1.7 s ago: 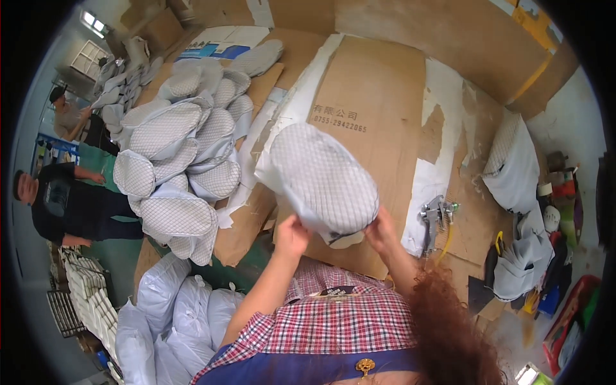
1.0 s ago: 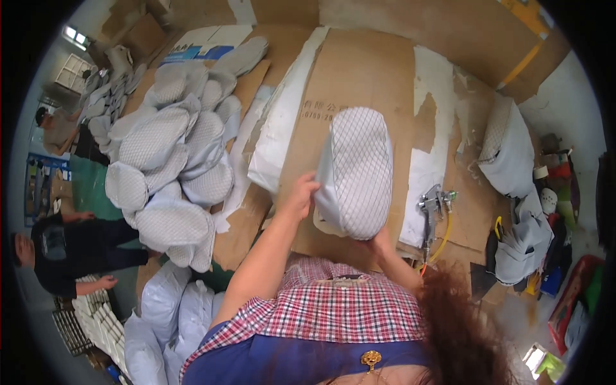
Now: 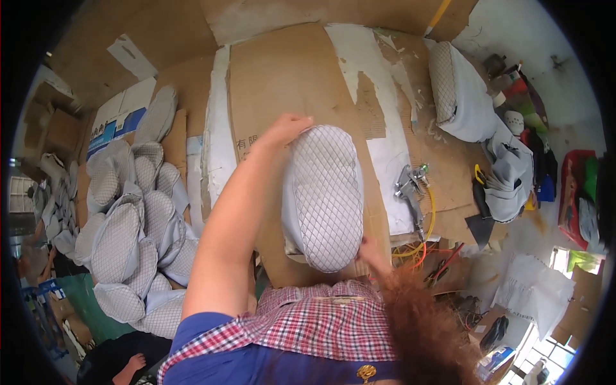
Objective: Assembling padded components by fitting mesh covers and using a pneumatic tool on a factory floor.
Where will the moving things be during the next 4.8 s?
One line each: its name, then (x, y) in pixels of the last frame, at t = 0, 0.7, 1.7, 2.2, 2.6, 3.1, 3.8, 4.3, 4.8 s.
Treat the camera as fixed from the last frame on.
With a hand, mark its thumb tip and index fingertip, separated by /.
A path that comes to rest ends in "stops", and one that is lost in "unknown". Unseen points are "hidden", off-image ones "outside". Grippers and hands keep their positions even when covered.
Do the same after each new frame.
gray quilted mesh cover: (325, 197) (316, 201) (318, 182) (318, 179) (316, 191) (312, 186) (322, 195) stops
metal pneumatic spray gun: (410, 185) (410, 185) (410, 185) (410, 185) (410, 185) (408, 185) (469, 292) (459, 350) (461, 372)
left hand: (315, 129)/(313, 130) (288, 159)/(277, 153) (306, 209)/(304, 212) (315, 211)/(315, 209) (312, 240)/(310, 235) (299, 224)/(274, 222) (337, 241)/(327, 216) (263, 305)/(257, 299) (267, 303)/(265, 299)
right hand: (358, 235)/(354, 234) (337, 155)/(341, 142) (358, 198)/(358, 182) (357, 200)/(357, 191) (353, 210)/(357, 193) (399, 201)/(409, 177) (455, 311)/(456, 291) (448, 360)/(448, 348) outside/(461, 358)

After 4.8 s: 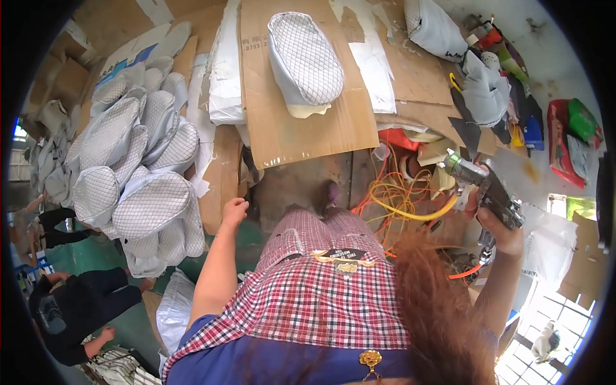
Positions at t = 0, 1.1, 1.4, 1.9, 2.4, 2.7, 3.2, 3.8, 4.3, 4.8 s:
gray quilted mesh cover: (306, 60) (295, 54) (285, 1) outside (128, 21) (91, 105) (105, 102) stops
metal pneumatic spray gun: (489, 190) (475, 78) (422, 72) (313, 61) (286, 68) (290, 69) (395, 66) (382, 75) stops
black padded mold: (309, 110) (309, 110) (309, 110) (309, 110) (309, 110) (309, 110) (279, 89) (280, 54) (283, 27) (283, 27)
left hand: (247, 204)/(246, 202) (308, 83)/(306, 84) outside outside (63, 50)/(63, 50) (85, 112)/(89, 112) (235, 78)/(238, 88) (277, 51)/(250, 42) (379, 29)/(373, 22) (488, 86)/(479, 79)
right hand: (483, 213)/(479, 171) (478, 94)/(467, 77) (428, 83)/(419, 76) (309, 72)/(298, 57) (278, 81)/(276, 64) (283, 82)/(277, 66) (393, 74)/(398, 56) (348, 40)/(349, 32) (496, 113)/(502, 125) (497, 119)/(503, 126)

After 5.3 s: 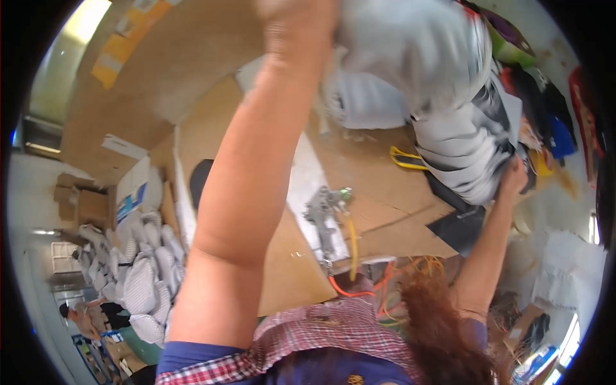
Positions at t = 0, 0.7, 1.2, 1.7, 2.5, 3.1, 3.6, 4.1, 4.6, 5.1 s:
gray quilted mesh cover: (409, 53) (134, 341) (179, 372) (219, 305) (218, 184) (158, 145) (240, 189) (255, 205) (239, 221) (266, 212)
left hand: outside (87, 318)/(92, 307) (154, 382)/(155, 359) (187, 320)/(196, 307) (192, 230)/(202, 218) (138, 172)/(143, 161) (217, 241)/(227, 230) (239, 257)/(248, 250) (225, 253)/(231, 237) (249, 250)/(260, 245)
right hand: (513, 157)/(514, 153) (129, 323)/(100, 266) (178, 361)/(169, 346) (198, 254)/(206, 241) (235, 150)/(231, 154) (173, 109)/(178, 96) (266, 178)/(266, 173) (279, 224)/(285, 205) (260, 257)/(262, 249) (284, 250)/(285, 245)

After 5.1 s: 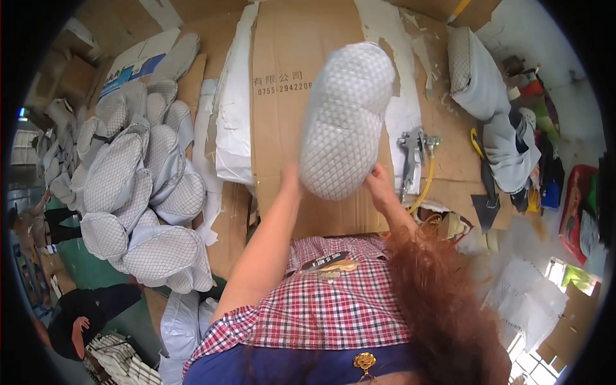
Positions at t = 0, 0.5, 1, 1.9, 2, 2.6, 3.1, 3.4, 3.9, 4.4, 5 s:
metal pneumatic spray gun: (414, 147) (414, 147) (414, 147) (414, 147) (414, 147) (414, 147) (412, 145) (411, 144) (490, 208) (485, 305) (470, 345)
gray quilted mesh cover: (345, 120) (329, 116) (334, 110) (328, 115) (330, 118) (337, 105) stops
left hand: (296, 155)/(307, 155) (310, 68)/(289, 55) (326, 74)/(308, 57) (309, 66)/(304, 67) (303, 66)/(300, 64) (47, 308)/(43, 301) (244, 219)/(237, 204) (332, 161)/(322, 133) (243, 217)/(240, 212) (238, 276)/(239, 275) (239, 265)/(241, 263)
right hand: (362, 165)/(359, 161) (366, 154)/(363, 146) (325, 146)/(318, 120) (336, 83)/(338, 63) (340, 79)/(336, 63) outside (338, 164)/(343, 135) (400, 173)/(413, 147) (479, 220)/(486, 189) (465, 312)/(488, 278) (451, 351)/(478, 323)

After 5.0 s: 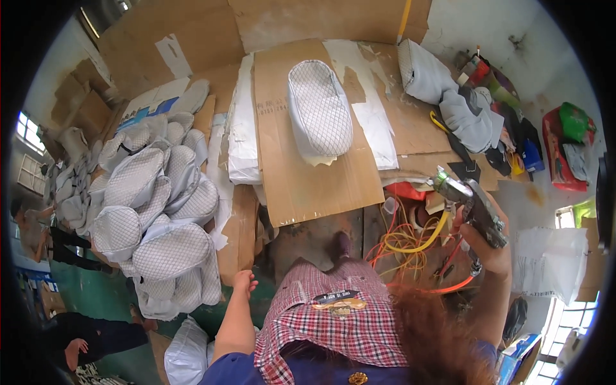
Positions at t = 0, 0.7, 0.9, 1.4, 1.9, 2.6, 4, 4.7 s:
metal pneumatic spray gun: (474, 204) (490, 230) (483, 238) (484, 194) (481, 128) (388, 121) (384, 129) (425, 111)
gray quilted mesh cover: (320, 110) (320, 110) (320, 110) (320, 110) (318, 110) (313, 67) (115, 182) (115, 182)
left hand: (250, 273)/(251, 272) (133, 296)/(129, 308) (172, 289)/(166, 295) (280, 186)/(275, 181) (315, 155)/(313, 157) (290, 63)/(289, 63) (316, 141)/(306, 122) (266, 195)/(264, 193)
right hand: (463, 228)/(469, 187) (478, 253)/(484, 215) (475, 259)/(481, 218) (478, 219)/(472, 182) (479, 150)/(473, 126) (329, 127)/(323, 117) (380, 150)/(384, 134) (424, 133)/(422, 111)

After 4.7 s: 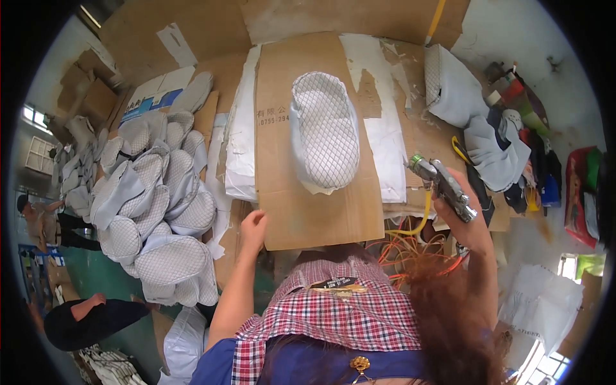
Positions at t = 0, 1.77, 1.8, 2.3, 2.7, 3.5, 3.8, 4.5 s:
metal pneumatic spray gun: (445, 185) (483, 298) (483, 296) (513, 213) (480, 168) (404, 148) stops
gray quilted mesh cover: (325, 131) (325, 131) (325, 131) (331, 132) (336, 130) (334, 86) (208, 44) (135, 237)
gray quilted mesh cover: hidden hidden hidden hidden hidden (331, 133) (324, 113) (262, 101)
left hand: (264, 216)/(263, 213) (247, 269)/(249, 268) (248, 265)/(249, 264) (317, 178)/(313, 179) (309, 177)/(308, 177) (274, 98)/(280, 97) (134, 40)/(140, 34) (97, 239)/(96, 242)
right hand: (438, 202)/(442, 172) (466, 319)/(479, 279) (467, 319)/(478, 280) (501, 242)/(505, 202) (472, 179)/(475, 151) (334, 154)/(331, 152) (385, 123)/(373, 116) (286, 41)/(276, 43)

